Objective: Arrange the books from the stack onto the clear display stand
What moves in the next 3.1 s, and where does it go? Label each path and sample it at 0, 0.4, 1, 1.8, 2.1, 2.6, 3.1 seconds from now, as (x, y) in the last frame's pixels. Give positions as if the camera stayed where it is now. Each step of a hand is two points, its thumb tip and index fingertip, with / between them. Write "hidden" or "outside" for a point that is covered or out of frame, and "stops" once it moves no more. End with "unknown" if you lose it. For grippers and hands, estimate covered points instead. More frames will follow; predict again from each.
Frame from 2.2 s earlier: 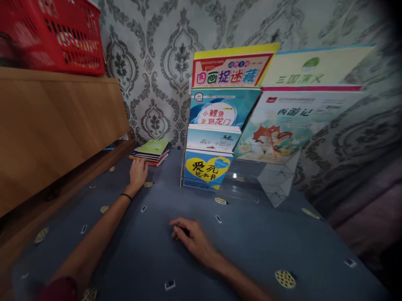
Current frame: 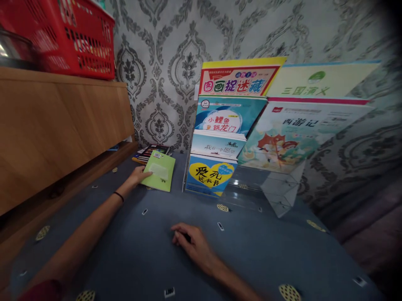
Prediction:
green paperback with a boy playing guitar on the cover: (158, 171) (154, 174) (150, 223) (147, 222) (142, 241) (139, 246) (140, 255)
left hand: (154, 172)/(150, 172) (133, 189)/(140, 184) (131, 219)/(136, 203) (131, 220)/(139, 207) (131, 214)/(140, 202) (127, 212)/(139, 201) (129, 211)/(139, 200)
right hand: (173, 231)/(167, 234) (174, 240)/(165, 239) (137, 234)/(130, 221) (166, 218)/(170, 201) (171, 214)/(175, 223) (168, 219)/(173, 231) (130, 228)/(130, 222)

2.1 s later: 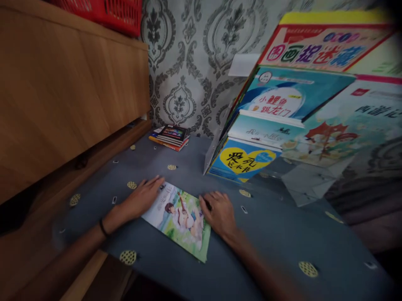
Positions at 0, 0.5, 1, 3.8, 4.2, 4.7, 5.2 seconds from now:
green paperback with a boy playing guitar on the cover: (179, 218) (175, 223) (176, 227) (179, 215) (180, 226) (182, 230) (181, 226)
left hand: (158, 191)/(165, 181) (154, 189)/(164, 180) (156, 189)/(165, 179) (154, 190)/(161, 191) (157, 189)/(165, 192) (183, 204)/(186, 192) (179, 198)/(185, 190)
right hand: (200, 195)/(202, 204) (197, 199)/(201, 211) (161, 204)/(160, 199) (186, 205)/(185, 188) (194, 203)/(192, 188) stops

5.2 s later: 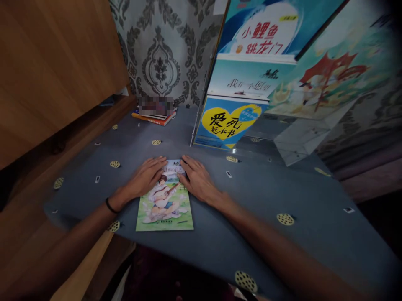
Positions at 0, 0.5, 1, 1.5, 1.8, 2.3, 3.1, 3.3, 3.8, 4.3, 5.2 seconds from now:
green paperback with a boy playing guitar on the cover: (165, 196) (164, 194) (164, 194) (163, 194) (163, 194) (163, 195) (169, 202) (169, 201) (168, 228) (163, 167) (182, 204)
left hand: (162, 171)/(169, 163) (144, 158)/(151, 155) (145, 164)/(152, 163) (179, 171)/(186, 168) (179, 171)/(185, 169) (177, 177)/(181, 169) (165, 176)/(168, 170) (164, 175)/(168, 167) (155, 265)/(167, 208) (144, 187)/(154, 177) (149, 208)/(159, 198)
right hand: (178, 174)/(176, 161) (179, 175)/(175, 163) (174, 189)/(170, 173) (184, 204)/(177, 184) (193, 225)/(178, 207) (189, 231)/(179, 211) (186, 253)/(180, 218) (184, 262)/(175, 234) (205, 280)/(188, 268) (203, 187)/(205, 156) (139, 217)/(139, 187)

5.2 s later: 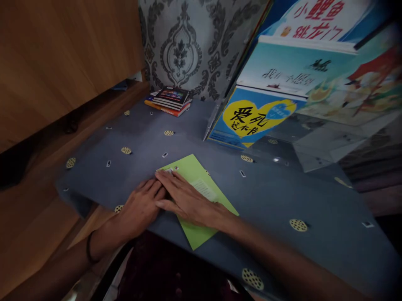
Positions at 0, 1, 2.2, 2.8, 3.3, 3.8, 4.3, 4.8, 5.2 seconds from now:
green paperback with a boy playing guitar on the cover: (195, 197) (194, 196) (195, 197) (192, 199) (230, 182) (222, 174) outside outside outside
left hand: (160, 196)/(170, 188) (199, 184)/(202, 169) (184, 252)/(210, 210) (176, 214)/(202, 223) (205, 161)/(196, 170) unknown
right hand: (153, 204)/(152, 175) (219, 164)/(206, 154) (200, 288)/(188, 252) (213, 236)/(209, 208) (260, 205)/(236, 184) (256, 192)/(244, 182) outside outside outside

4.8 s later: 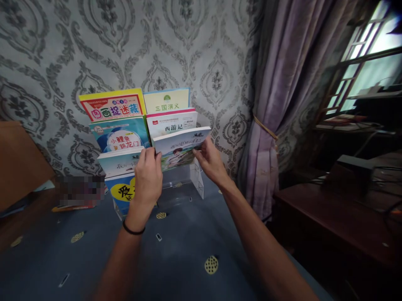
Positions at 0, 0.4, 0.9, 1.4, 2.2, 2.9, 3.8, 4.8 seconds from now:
green paperback with a boy playing guitar on the cover: (179, 150) (180, 155) (177, 163) (176, 160) (176, 161) (176, 161) stops
left hand: (158, 153)/(160, 159) (162, 156)/(165, 159) (159, 163)/(160, 155) (159, 169)/(162, 158) (159, 170)/(163, 159) (160, 168)/(163, 159) (159, 169)/(163, 160) (104, 179)/(107, 175)
right hand: (193, 150)/(191, 137) (193, 155)/(190, 145) (190, 161)/(189, 156) (191, 161)/(189, 151) (195, 158)/(189, 152) (192, 156)/(190, 157) (194, 152)/(194, 161) (202, 142)/(201, 159)

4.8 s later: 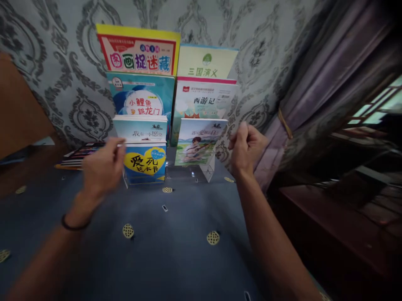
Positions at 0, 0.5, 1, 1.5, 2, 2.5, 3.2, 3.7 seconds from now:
black book with a colorful cover: (84, 153) (84, 153) (84, 153) (83, 152) (84, 151) (83, 154) (85, 177) (89, 194)
left hand: (123, 144)/(124, 141) (83, 150)/(85, 146) (104, 161)/(93, 151) (103, 156)/(97, 158) (105, 157)/(100, 155) (99, 159)/(95, 156) (94, 166)/(88, 157) (85, 188)/(80, 177)
right hand: (244, 123)/(233, 142) (227, 147)/(222, 151) (190, 201)/(189, 205) (186, 200)/(188, 207) (185, 201)/(187, 209) (184, 201)/(187, 210) (183, 204)/(186, 211) (182, 204)/(185, 210)

